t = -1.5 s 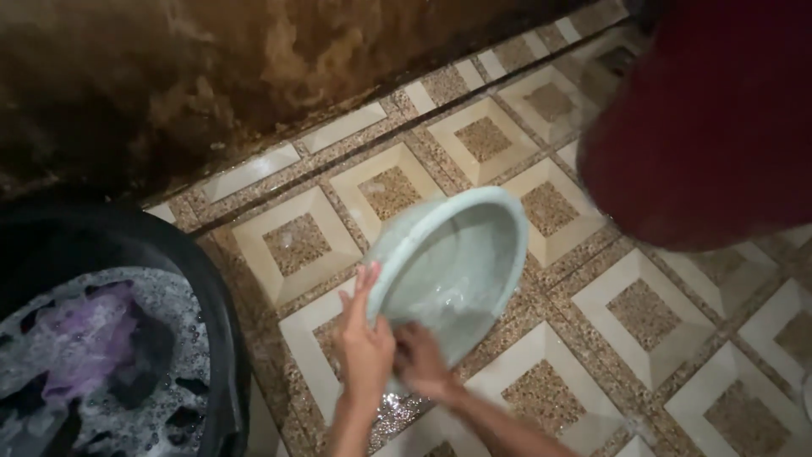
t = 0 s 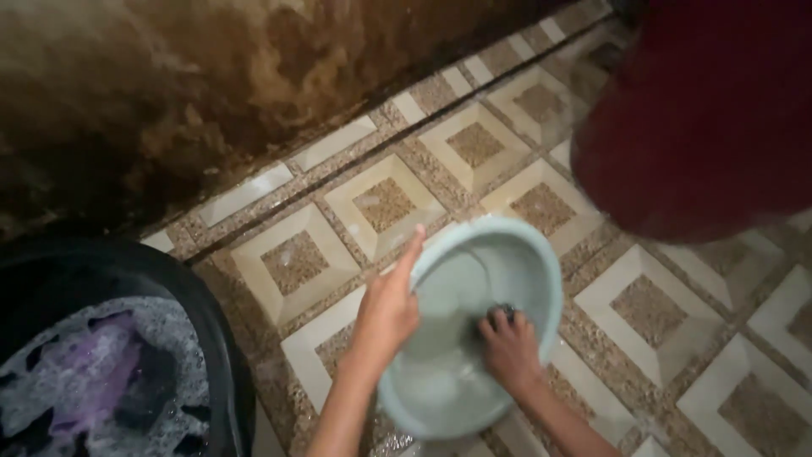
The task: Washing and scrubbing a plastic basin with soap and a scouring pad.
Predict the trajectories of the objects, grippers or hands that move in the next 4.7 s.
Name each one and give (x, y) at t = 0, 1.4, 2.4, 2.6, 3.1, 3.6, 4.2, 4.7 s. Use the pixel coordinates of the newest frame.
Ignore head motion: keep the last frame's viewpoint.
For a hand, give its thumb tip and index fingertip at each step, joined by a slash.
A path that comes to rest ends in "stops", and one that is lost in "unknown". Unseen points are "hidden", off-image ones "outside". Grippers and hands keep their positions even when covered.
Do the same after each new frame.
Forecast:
pale green plastic basin: (467, 328) (427, 289) (440, 290) (440, 309) (448, 303) (444, 306) (446, 300) (462, 293)
steel wool scouring pad: (499, 319) (399, 359) (392, 379) (460, 340) (455, 350) (392, 388) (427, 347) (415, 353)
left hand: (406, 291)/(416, 246) (365, 352)/(343, 318) (375, 317)/(375, 266) (374, 316)/(380, 262) (385, 309)/(389, 256) (375, 286)/(390, 236) (382, 358)/(378, 359) (399, 349)/(370, 318)
right hand: (491, 337)/(487, 318) (402, 362)/(393, 350) (395, 385)/(388, 366) (451, 358)/(446, 336) (450, 359)/(442, 350) (392, 412)/(381, 364) (434, 380)/(420, 347) (423, 351)/(418, 338)

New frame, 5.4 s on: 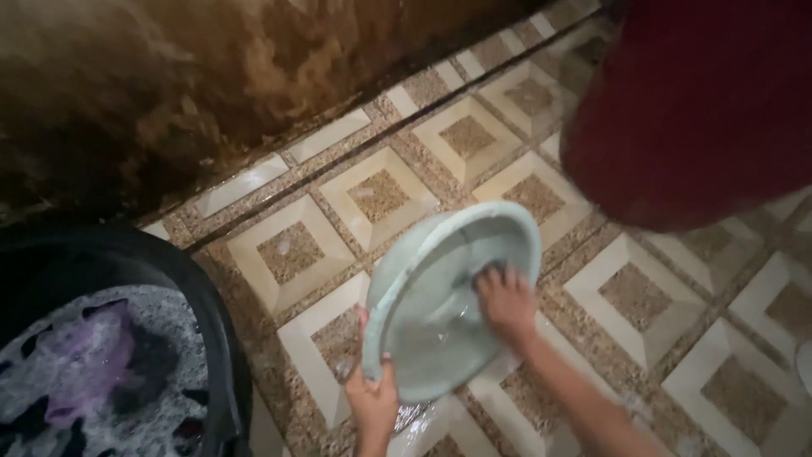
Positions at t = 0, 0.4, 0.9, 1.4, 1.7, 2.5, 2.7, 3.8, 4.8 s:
pale green plastic basin: (450, 300) (451, 317) (452, 318) (462, 311) (457, 315) (453, 322) (450, 323) (470, 323) (466, 323)
steel wool scouring pad: (490, 275) (457, 332) (460, 318) (393, 331) (441, 286) (460, 221) (459, 225) (408, 305) (412, 300)
left hand: (385, 354)/(367, 326) (388, 363)/(375, 312) (402, 351)/(379, 299) (418, 362)/(389, 302) (412, 365)/(396, 306) (410, 373)/(394, 313) (407, 376)/(397, 318) (401, 350)/(413, 307) (395, 361)/(410, 306)
right hand: (472, 311)/(471, 297) (448, 340)/(443, 328) (445, 338)/(432, 316) (402, 326)/(409, 321) (423, 279)/(426, 275) (449, 239)/(435, 226) (440, 253)/(427, 247) (414, 312)/(408, 297) (426, 297)/(426, 297)

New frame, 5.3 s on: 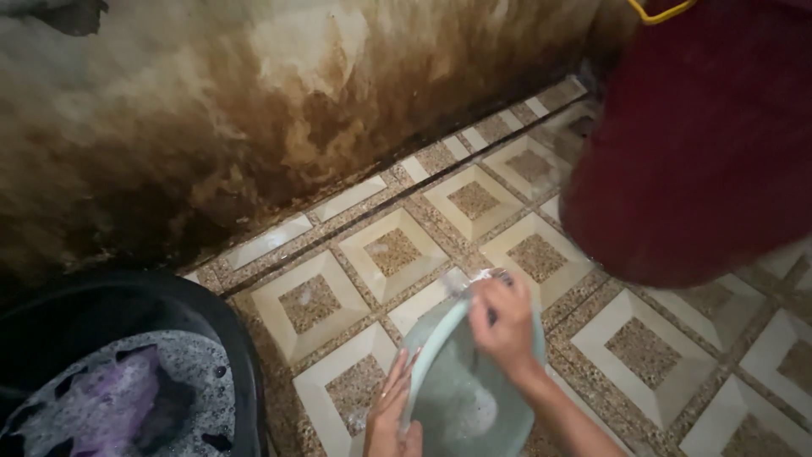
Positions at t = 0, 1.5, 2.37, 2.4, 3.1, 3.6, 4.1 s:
pale green plastic basin: (472, 381) (468, 381) (458, 382) (460, 383) (481, 393) (488, 393) (472, 383)
steel wool scouring pad: (480, 287) (536, 352) (445, 274) (442, 276) (472, 300) (512, 314) (512, 273)
left hand: (411, 415)/(416, 363) (412, 424)/(406, 375) (399, 422)/(379, 382) (399, 423)/(380, 379) (429, 442)/(422, 386) (426, 440)/(438, 382) (410, 434)/(403, 375)
right hand: (472, 308)/(466, 300) (543, 307)/(541, 323) (432, 282)/(433, 292) (432, 288)/(432, 297) (465, 312)/(466, 318) (486, 298)/(499, 299) (483, 288)/(486, 289)

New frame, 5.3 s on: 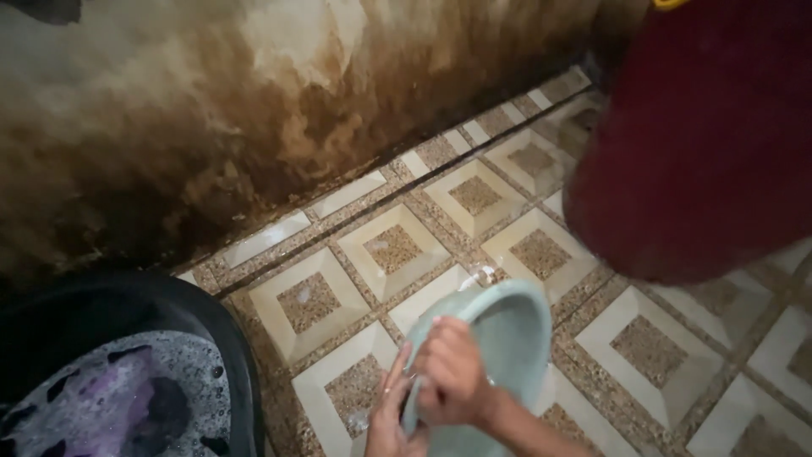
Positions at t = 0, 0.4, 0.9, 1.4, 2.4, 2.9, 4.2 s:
pale green plastic basin: (478, 368) (469, 369) (457, 364) (459, 366) (461, 376) (457, 377) (498, 419)
steel wool scouring pad: (424, 366) (468, 309) (456, 387) (424, 386) (515, 265) (469, 309) (384, 411)
left hand: (423, 419)/(417, 372) (422, 426)/(416, 365) (404, 413)/(399, 364) (418, 417)/(406, 362) (416, 432)/(406, 386) (401, 417)/(397, 373) (397, 454)/(383, 403)
right hand: (434, 356)/(433, 359) (455, 321)/(469, 294) (455, 401)/(453, 369) (429, 383)/(444, 338) (480, 275)/(495, 276) (449, 305)/(465, 300) (394, 385)/(407, 360)

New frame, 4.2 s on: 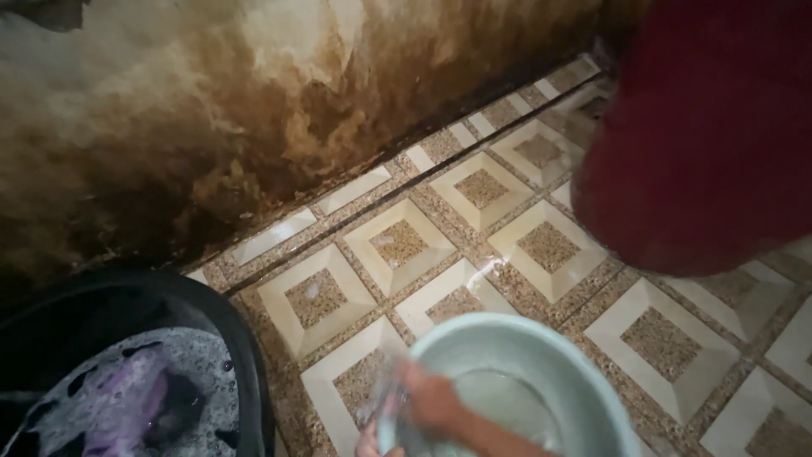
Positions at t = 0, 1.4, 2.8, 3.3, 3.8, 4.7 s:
pale green plastic basin: (505, 406) hidden (461, 358) (476, 364) (494, 371) (483, 384)
steel wool scouring pad: (391, 400) (398, 390) (506, 252) (483, 264) (406, 362) (497, 273)
right hand: (401, 374)/(413, 349) (403, 405)/(394, 386) (488, 260)/(496, 244) (459, 297)/(471, 282) (417, 360)/(417, 327) (479, 291)/(493, 262)

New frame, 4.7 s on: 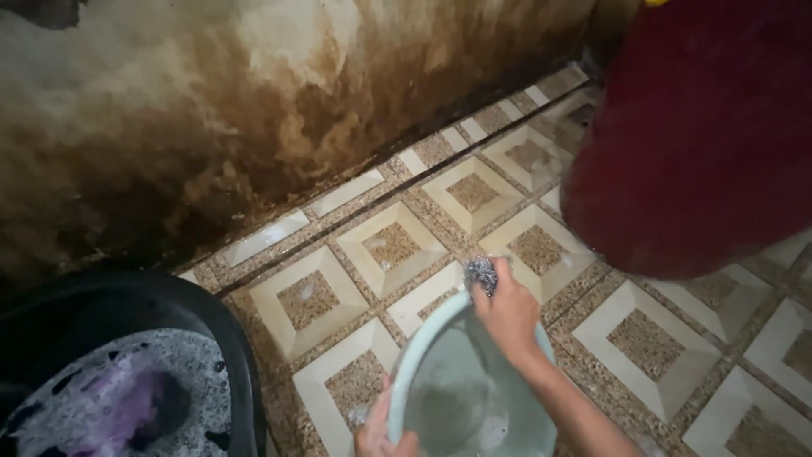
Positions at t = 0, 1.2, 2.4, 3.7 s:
pale green plastic basin: (471, 386) (478, 390) (474, 350) (443, 359)
steel wool scouring pad: (482, 275) (397, 424) (395, 386) (425, 428)
left hand: (400, 420)/(391, 376) (400, 449)/(376, 407) outside/(410, 418) (392, 384)/(369, 356)
right hand: (465, 293)/(478, 265) (402, 407)/(413, 378) (420, 365)/(421, 342) (430, 456)/(422, 432)

